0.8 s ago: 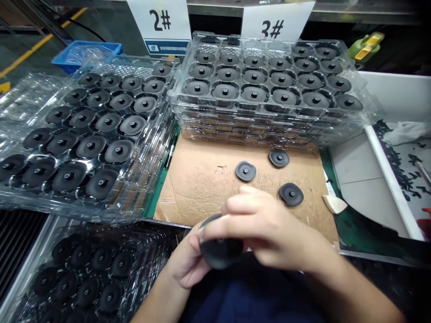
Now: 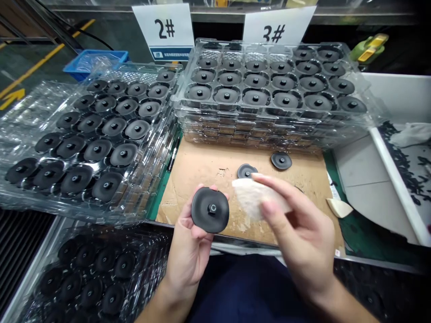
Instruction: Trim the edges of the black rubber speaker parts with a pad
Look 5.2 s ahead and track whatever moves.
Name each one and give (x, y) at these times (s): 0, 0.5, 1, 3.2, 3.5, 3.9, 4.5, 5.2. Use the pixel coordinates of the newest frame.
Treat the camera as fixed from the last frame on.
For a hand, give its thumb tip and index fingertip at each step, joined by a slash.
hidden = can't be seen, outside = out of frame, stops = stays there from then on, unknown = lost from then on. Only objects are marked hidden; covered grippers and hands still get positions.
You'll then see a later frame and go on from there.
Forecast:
black rubber speaker part: (210, 210) (215, 219) (222, 231) hidden (229, 241) (221, 232) (212, 221) (210, 223)
cream triangular pad: (255, 197) (208, 244) (264, 205) (215, 235) (234, 213) (225, 235) (219, 230) (202, 245)
right hand: (251, 208)/(245, 185) (237, 258)/(213, 238) (269, 206)/(258, 193) (253, 237)/(227, 228) (249, 214)/(238, 209) (258, 245)/(227, 235) (241, 235)/(218, 227) (218, 260)/(195, 239)

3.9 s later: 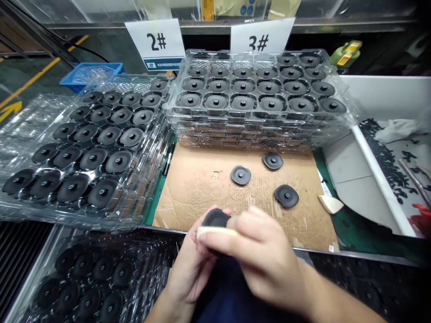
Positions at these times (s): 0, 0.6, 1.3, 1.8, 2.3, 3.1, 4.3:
black rubber speaker part: (212, 231) (204, 221) (202, 223) (211, 231) (209, 236) hidden (228, 229)
cream triangular pad: (212, 232) (211, 226) (197, 239) (229, 218) (184, 223) (177, 216) (239, 210)
right hand: (244, 240)/(214, 233) (229, 232)/(207, 226) (204, 256)/(183, 237) (235, 235)/(215, 219) (216, 214)/(194, 209) (193, 222)/(176, 218) (255, 213)/(242, 206)

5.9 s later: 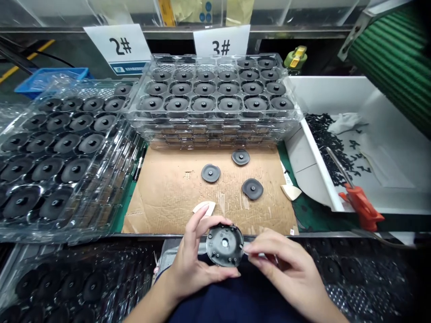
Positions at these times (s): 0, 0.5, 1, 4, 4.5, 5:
black rubber speaker part: (225, 245) (247, 236) (270, 236) hidden hidden hidden
left hand: (236, 278)/(207, 208) (254, 259)/(228, 199) (283, 255)/(250, 199) unknown
right hand: (252, 260)/(242, 251) (265, 251)/(256, 234) (284, 251)/(277, 239) unknown

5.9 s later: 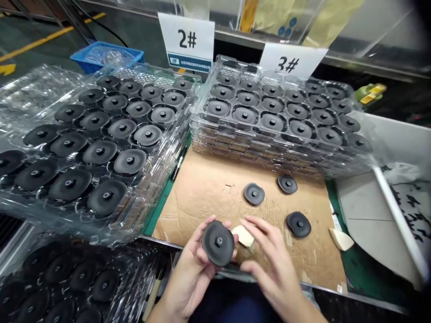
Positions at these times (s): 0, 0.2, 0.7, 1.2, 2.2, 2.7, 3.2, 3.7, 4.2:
black rubber speaker part: (218, 243) (208, 220) (211, 200) (245, 235) hidden (212, 247) (202, 230) (226, 249) hidden
cream triangular pad: (243, 235) (243, 234) (239, 214) (241, 209) (256, 306) (242, 228) (228, 235) (223, 257) (241, 290)
left hand: (206, 251)/(214, 220) (193, 224)/(205, 206) (200, 196)/(204, 188) (245, 227)/(239, 207) unknown
right hand: (241, 263)/(243, 225) (248, 245)/(246, 223) (246, 217)/(238, 207) (264, 233)/(244, 214) (310, 312)/(266, 300) (244, 235)/(240, 218) (236, 234)/(229, 223) (238, 287)/(216, 257) (292, 320)/(261, 287)

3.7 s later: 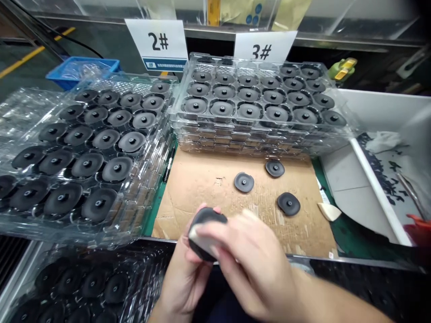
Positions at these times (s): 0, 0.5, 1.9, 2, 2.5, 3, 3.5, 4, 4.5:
black rubber speaker part: (208, 232) hidden (222, 231) (222, 235) (220, 236) (217, 227) (222, 244) (225, 250) (228, 258)
cream triangular pad: (203, 239) (222, 263) (260, 229) (246, 244) (232, 235) (243, 231) (235, 263) (247, 242) (250, 213)
right hand: (212, 258)/(193, 238) (251, 274)/(226, 253) (263, 253)/(246, 238) (261, 255)/(244, 239) (244, 244)/(221, 233) (250, 227)/(242, 221) (235, 263)/(212, 249) (277, 272)/(249, 259) (262, 224)/(241, 216)

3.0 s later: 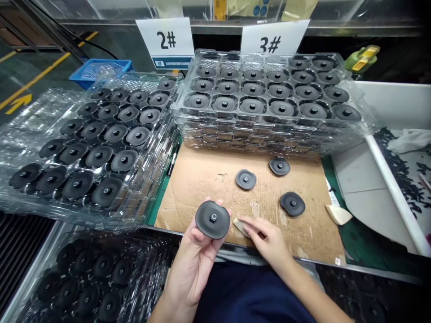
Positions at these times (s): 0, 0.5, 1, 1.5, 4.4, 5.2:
black rubber speaker part: (213, 219) (214, 234) (216, 241) (219, 248) (218, 235) (217, 224)
cream triangular pad: (242, 227) (222, 251) (233, 231) (243, 206) (238, 222) (246, 230)
left hand: (197, 225)/(207, 203) (212, 249)/(213, 215) unknown
right hand: (249, 223)/(241, 217) (223, 252)/(201, 237) (261, 263)/(235, 248) (255, 218)/(235, 209) (267, 241)/(241, 228) (251, 229)/(243, 220)

